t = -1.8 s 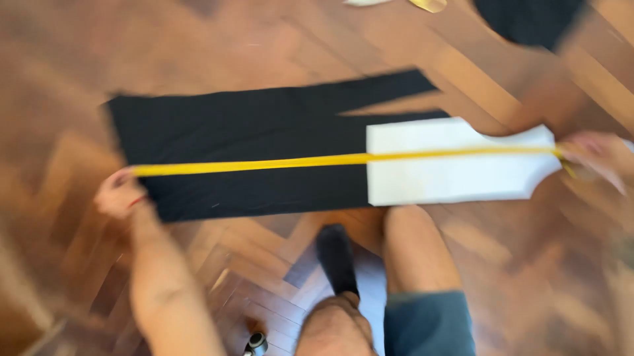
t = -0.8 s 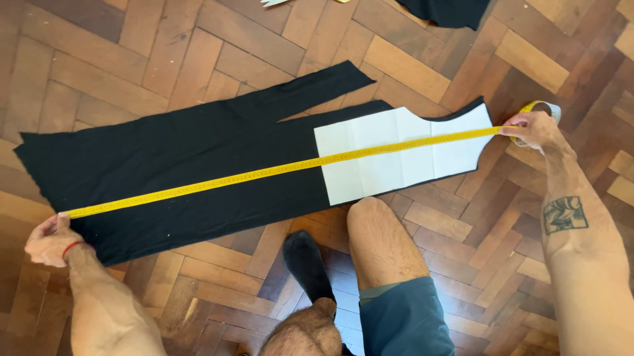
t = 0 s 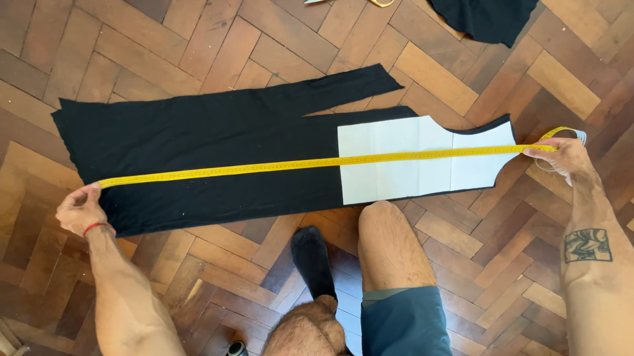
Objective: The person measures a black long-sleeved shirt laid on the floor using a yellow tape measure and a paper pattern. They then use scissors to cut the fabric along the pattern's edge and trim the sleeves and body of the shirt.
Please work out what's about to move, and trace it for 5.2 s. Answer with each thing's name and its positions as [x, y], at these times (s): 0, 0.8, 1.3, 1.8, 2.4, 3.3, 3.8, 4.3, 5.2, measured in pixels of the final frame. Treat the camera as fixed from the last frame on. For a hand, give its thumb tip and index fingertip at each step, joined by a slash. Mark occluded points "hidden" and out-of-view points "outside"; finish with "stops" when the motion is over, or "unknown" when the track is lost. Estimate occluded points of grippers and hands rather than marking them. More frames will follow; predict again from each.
yellow tape measure: [339, 161] [340, 166] [340, 166] [383, 189] [407, 189] [415, 148] [411, 146] [413, 143] [422, 139]
left hand: [96, 187]/[90, 187] [116, 192]/[110, 191] [114, 194]/[109, 191] [180, 212]/[181, 205] [314, 181]/[316, 175] [264, 161]/[263, 159] [265, 161]/[264, 159] [276, 161]/[275, 159] [288, 159]/[287, 158]
right hand: [527, 153]/[533, 149] [536, 152]/[547, 148] [529, 149]/[541, 145] [533, 157]/[542, 139] [417, 191]/[415, 194] [498, 131]/[503, 131] [498, 128]/[503, 126] [510, 126]/[517, 126] [521, 121]/[529, 121]

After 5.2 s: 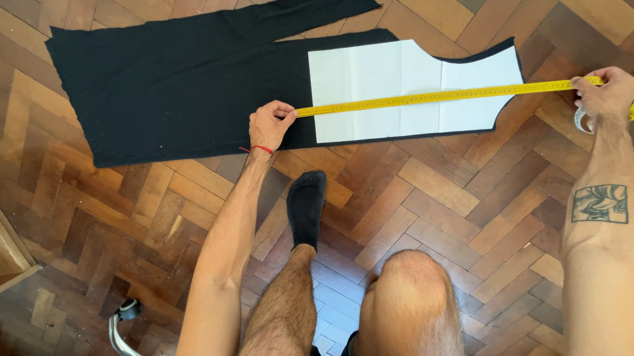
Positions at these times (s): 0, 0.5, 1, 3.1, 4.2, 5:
yellow tape measure: [446, 95] [450, 97] [449, 97] [493, 152] stops
gold-handled scissors: hidden hidden hidden hidden outside [551, 226]
left hand: [293, 114]/[292, 112] [298, 113]/[296, 111] [296, 112]/[295, 110] [246, 77]/[244, 62] [275, 88]/[261, 54] [261, 201]/[242, 188]
right hand: [577, 79]/[588, 79] [584, 79]/[598, 77] [584, 78]/[598, 76] outside outside [532, 207]/[546, 220]

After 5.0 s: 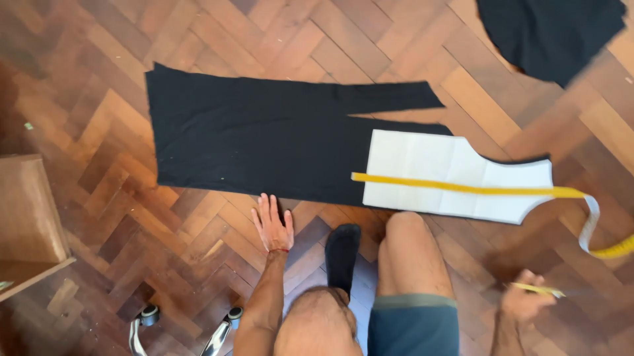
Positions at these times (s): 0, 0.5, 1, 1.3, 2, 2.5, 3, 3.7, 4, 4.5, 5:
yellow tape measure: [495, 191] [495, 191] [495, 191] [495, 191] [495, 191] [495, 191] [498, 190] [482, 187] [479, 190] stops
gold-handled scissors: [550, 292] [533, 305] [532, 288] [533, 283] [532, 279] [615, 225] [619, 211] [606, 214] [602, 217] [601, 223] [598, 223]
left hand: [287, 213]/[273, 197] [290, 216]/[276, 199] [289, 214]/[274, 198] [288, 215]/[274, 200] [285, 218]/[274, 208] [357, 183]/[351, 176] [359, 175]/[357, 168] [344, 175]/[342, 170] stops
right hand: [534, 271]/[546, 285] [504, 291]/[536, 297] [503, 277]/[532, 286] [503, 277]/[530, 284] [503, 272]/[527, 280] [588, 209]/[591, 216] [573, 195]/[597, 205] [558, 198]/[579, 205] [557, 200]/[574, 208] [558, 203]/[579, 213] [557, 202]/[578, 214]

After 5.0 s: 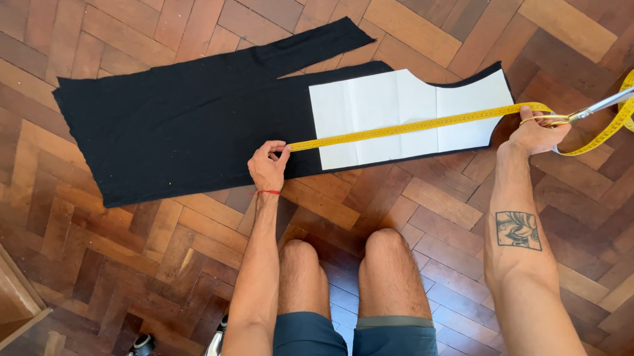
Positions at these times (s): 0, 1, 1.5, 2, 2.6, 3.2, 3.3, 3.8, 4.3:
gold-handled scissors: [577, 116] [577, 117] [577, 142] [368, 204] [297, 205] [295, 198] [295, 198] [293, 194] [291, 191]
left hand: [287, 149]/[282, 144] [289, 148]/[285, 145] [285, 148]/[283, 146] [276, 163]/[273, 159] [281, 182]/[275, 176] [282, 173]/[282, 171] stops
right hand: [530, 106]/[554, 112] [530, 108]/[556, 115] [546, 117]/[558, 130] [358, 214]/[354, 240] [290, 217]/[295, 231] [289, 210]/[291, 222] [290, 209]/[292, 221] [288, 204]/[292, 216] [286, 203]/[291, 214]

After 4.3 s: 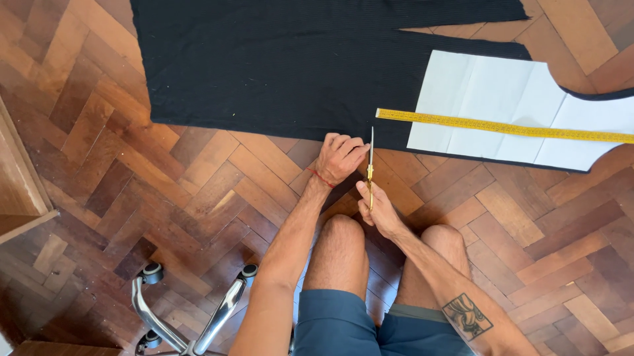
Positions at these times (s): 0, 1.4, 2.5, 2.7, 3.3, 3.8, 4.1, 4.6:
gold-handled scissors: [371, 170] [373, 151] [376, 140] [376, 134] [379, 123] [379, 109] [380, 100] [380, 90]
left hand: [366, 147]/[368, 146] [368, 153]/[364, 151] [371, 164]/[365, 153] [371, 164]/[366, 153] [370, 165]/[361, 159] [372, 165]/[363, 157] [371, 164]/[365, 156] [372, 164]/[368, 153]
right hand: [362, 182]/[361, 194] [363, 159]/[365, 175] [364, 149]/[364, 162] [366, 141]/[363, 155] [370, 130]/[364, 146] [368, 117]/[368, 134] [370, 108]/[370, 127] [367, 102]/[370, 119]

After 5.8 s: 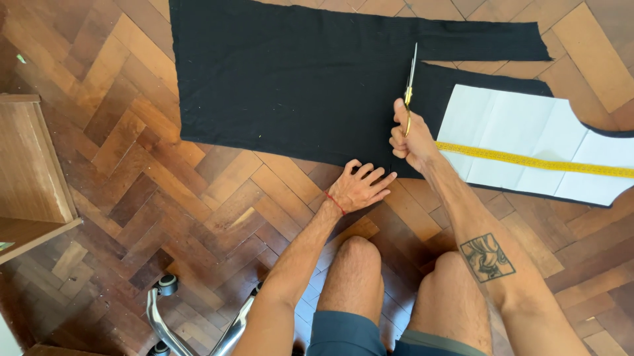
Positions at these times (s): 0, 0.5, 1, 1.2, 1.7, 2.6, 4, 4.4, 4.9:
gold-handled scissors: [408, 94] [415, 98] [477, 84] [475, 83] [471, 81] [446, 74] [586, 238] [568, 282] [568, 282]
left hand: [389, 188]/[395, 172] [390, 186]/[396, 170] [396, 147]/[395, 130] [415, 58]/[414, 31] [425, 46]/[421, 40] [424, 50]/[421, 42] [463, 135]/[466, 116] [473, 141]/[483, 111] [474, 134]/[489, 113]
right hand: [399, 95]/[399, 117] [413, 104]/[414, 130] [477, 115]/[502, 106] [474, 115]/[504, 101] [471, 115]/[494, 99] [449, 102]/[467, 98] [552, 245]/[577, 248] [548, 293]/[563, 294] [558, 196]/[571, 173]

